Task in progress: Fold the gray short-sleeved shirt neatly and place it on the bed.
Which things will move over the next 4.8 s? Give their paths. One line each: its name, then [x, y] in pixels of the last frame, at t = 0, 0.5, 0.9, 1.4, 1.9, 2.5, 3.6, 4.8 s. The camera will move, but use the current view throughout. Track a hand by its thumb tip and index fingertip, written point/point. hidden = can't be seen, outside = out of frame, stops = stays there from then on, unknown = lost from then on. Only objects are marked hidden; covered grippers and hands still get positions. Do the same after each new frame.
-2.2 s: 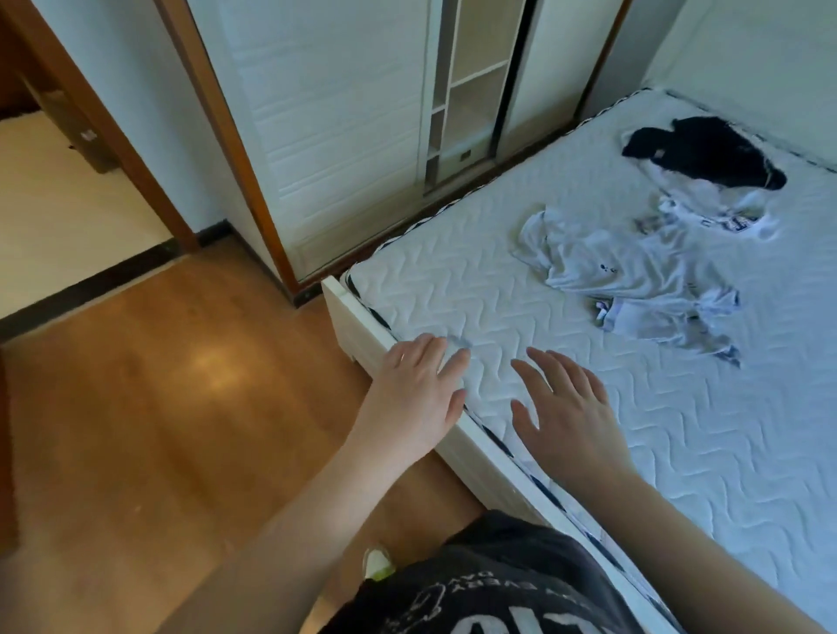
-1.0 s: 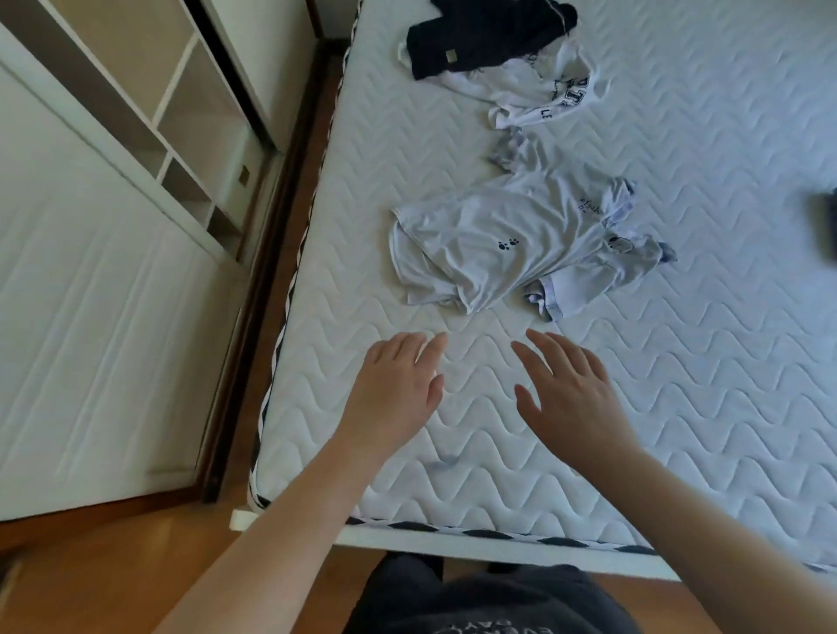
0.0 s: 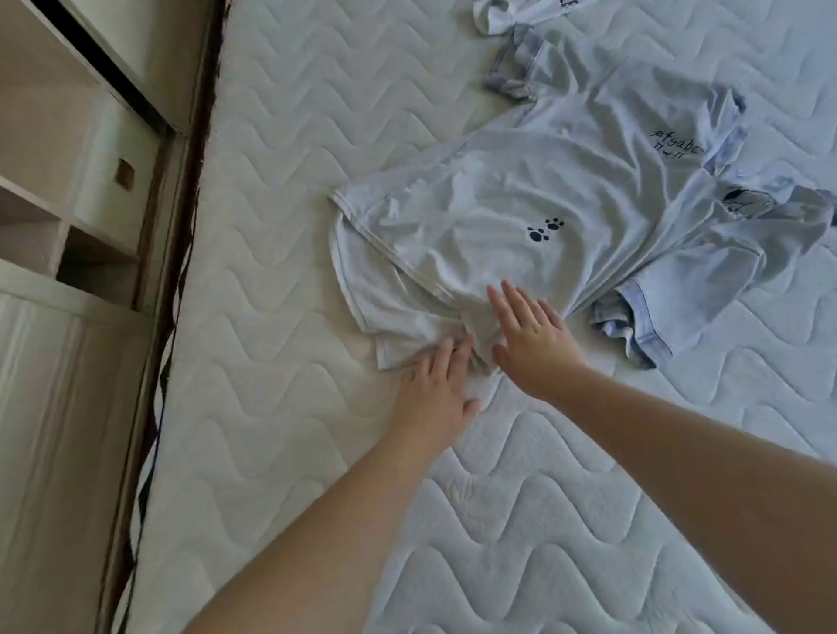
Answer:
gray short-sleeved shirt: [582, 207] [571, 201] [576, 259] [567, 345] [542, 336] [549, 335] [688, 468] outside
left hand: [478, 401]/[463, 337] [475, 363]/[470, 349] [500, 417]/[494, 418] [414, 582]/[410, 572] [386, 561]/[389, 573] [399, 576]/[390, 571] outside unknown
right hand: [495, 341]/[495, 285] [485, 311]/[494, 305] [532, 402]/[507, 365] [440, 448]/[445, 458] [352, 405]/[371, 363] [406, 400]/[417, 408] unknown

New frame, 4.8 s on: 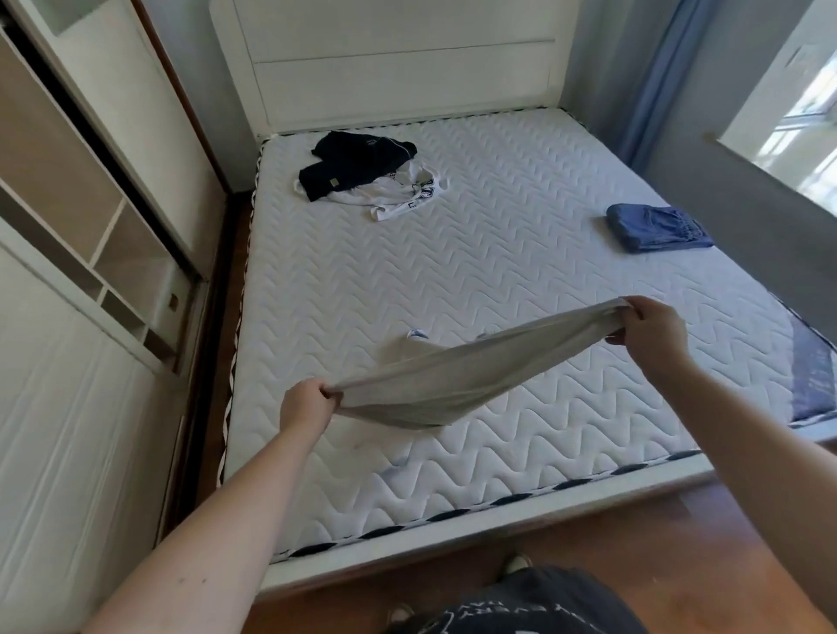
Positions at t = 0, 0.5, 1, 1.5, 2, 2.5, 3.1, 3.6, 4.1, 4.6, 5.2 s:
gray short-sleeved shirt: [458, 379] [471, 392] [480, 387] [474, 396] [467, 411] [445, 310] [427, 112] [442, 298] [446, 342] [435, 299] [422, 160]
left hand: [337, 396]/[334, 402] [354, 381]/[353, 391] [431, 363]/[436, 379] [374, 424]/[363, 435] [375, 443]/[370, 431] [358, 191]/[367, 190] [281, 38]/[285, 38] [314, 347]/[320, 342] [342, 412]/[337, 407] [348, 254]/[351, 248] [298, 101]/[299, 95]
right hand: [631, 313]/[611, 309] [653, 350]/[631, 334] [616, 341]/[600, 329] [618, 344]/[600, 334] [578, 373]/[572, 373] [540, 167]/[537, 165] outside [589, 311]/[588, 319] [594, 386]/[599, 395] [545, 215]/[543, 212] [568, 81]/[560, 81]

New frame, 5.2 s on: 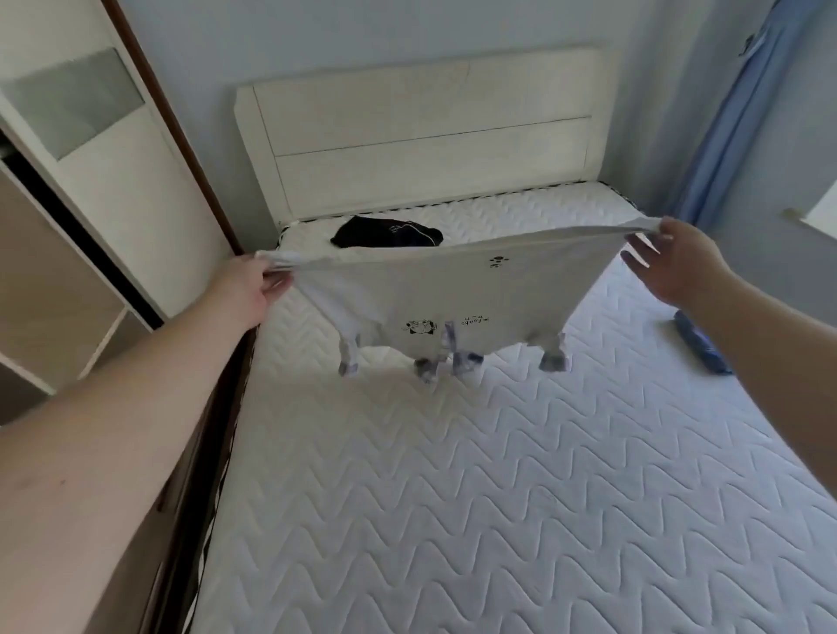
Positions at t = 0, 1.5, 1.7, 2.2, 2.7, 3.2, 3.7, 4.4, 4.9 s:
gray short-sleeved shirt: [445, 298] [499, 586] [498, 582] [498, 579] [505, 600] [505, 600] [487, 573] [468, 573] [480, 564]
left hand: [274, 262]/[274, 257] outside outside outside outside [339, 617]/[340, 613] [336, 532]/[324, 528] [326, 579]/[323, 593] [314, 550]/[292, 550]
right hand: [653, 226]/[639, 221] outside outside outside outside [439, 574]/[432, 560] [361, 482]/[356, 474] [305, 513]/[301, 515] [344, 515]/[343, 505]

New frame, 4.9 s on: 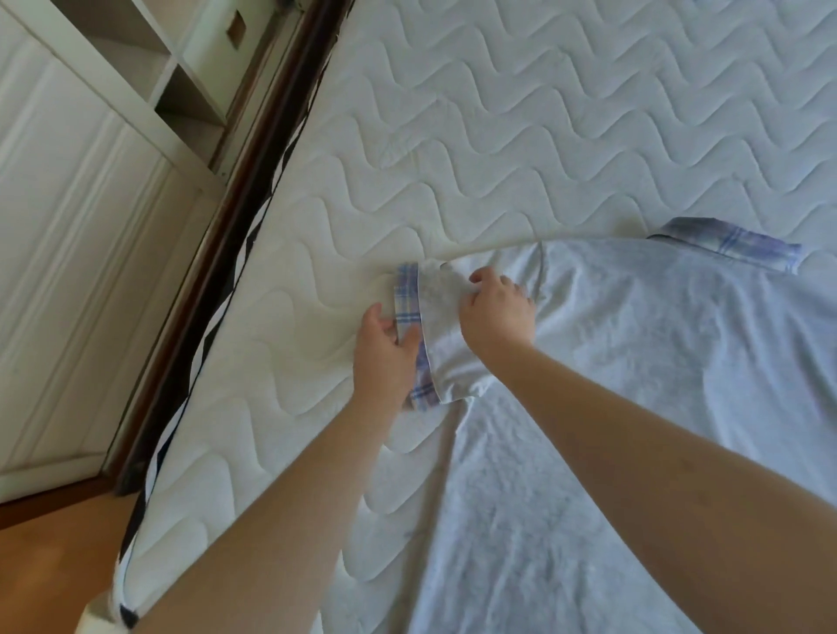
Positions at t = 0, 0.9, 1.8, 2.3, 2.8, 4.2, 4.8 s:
gray short-sleeved shirt: [660, 464] [671, 449] [661, 494] [661, 494] [661, 494] [712, 498] [711, 503]
left hand: [413, 322]/[377, 303] [392, 267]/[379, 272] [497, 452]/[487, 404] [694, 484]/[694, 433] outside outside outside
right hand: [475, 294]/[473, 278] [502, 309]/[509, 268] [562, 457]/[582, 406] [795, 498]/[822, 454] outside outside outside

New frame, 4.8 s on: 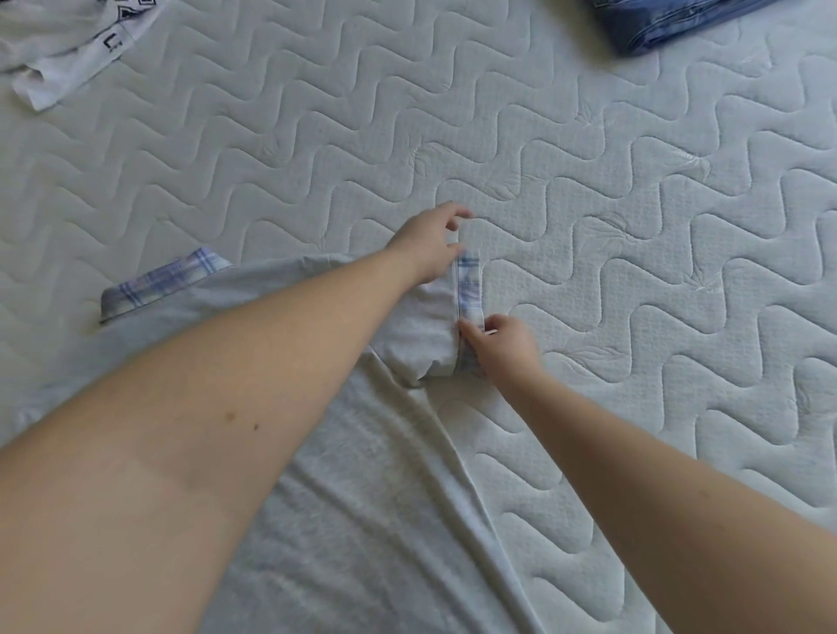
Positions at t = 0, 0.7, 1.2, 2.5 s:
left hand: [459, 246]/[465, 222] [445, 267]/[434, 254] [456, 250]/[446, 225] [341, 252]/[330, 245]
right hand: [459, 322]/[473, 342] [475, 367]/[486, 394] [456, 344]/[480, 347] [429, 378]/[447, 387]

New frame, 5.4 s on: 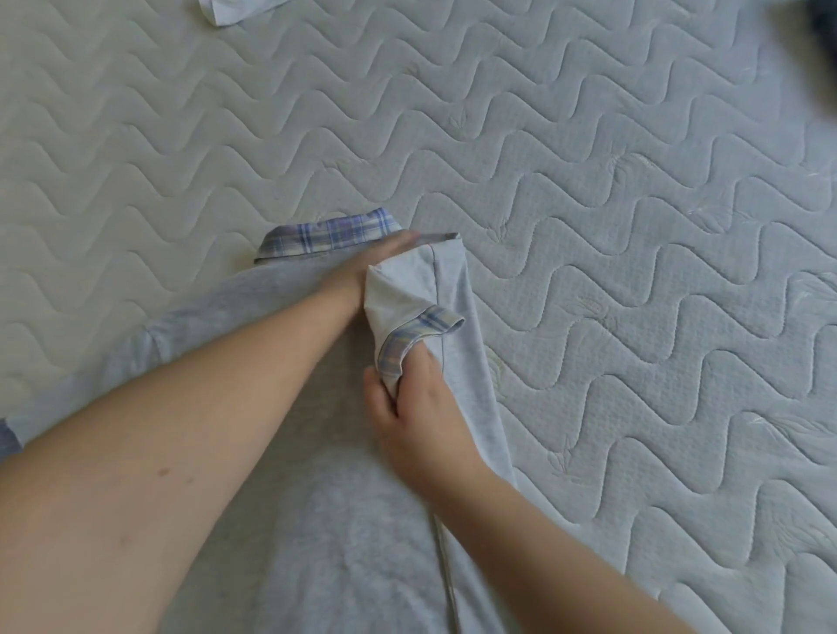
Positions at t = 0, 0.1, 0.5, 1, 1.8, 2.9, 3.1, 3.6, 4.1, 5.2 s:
gray short-sleeved shirt: [340, 471] [333, 473] [309, 495] [311, 513] [317, 529] [330, 609] [333, 610] outside [329, 611] [342, 597]
right hand: [372, 373]/[386, 380] [366, 373]/[379, 379] [340, 411]/[354, 358] [344, 494]/[331, 427] outside/[551, 608] outside outside outside outside outside

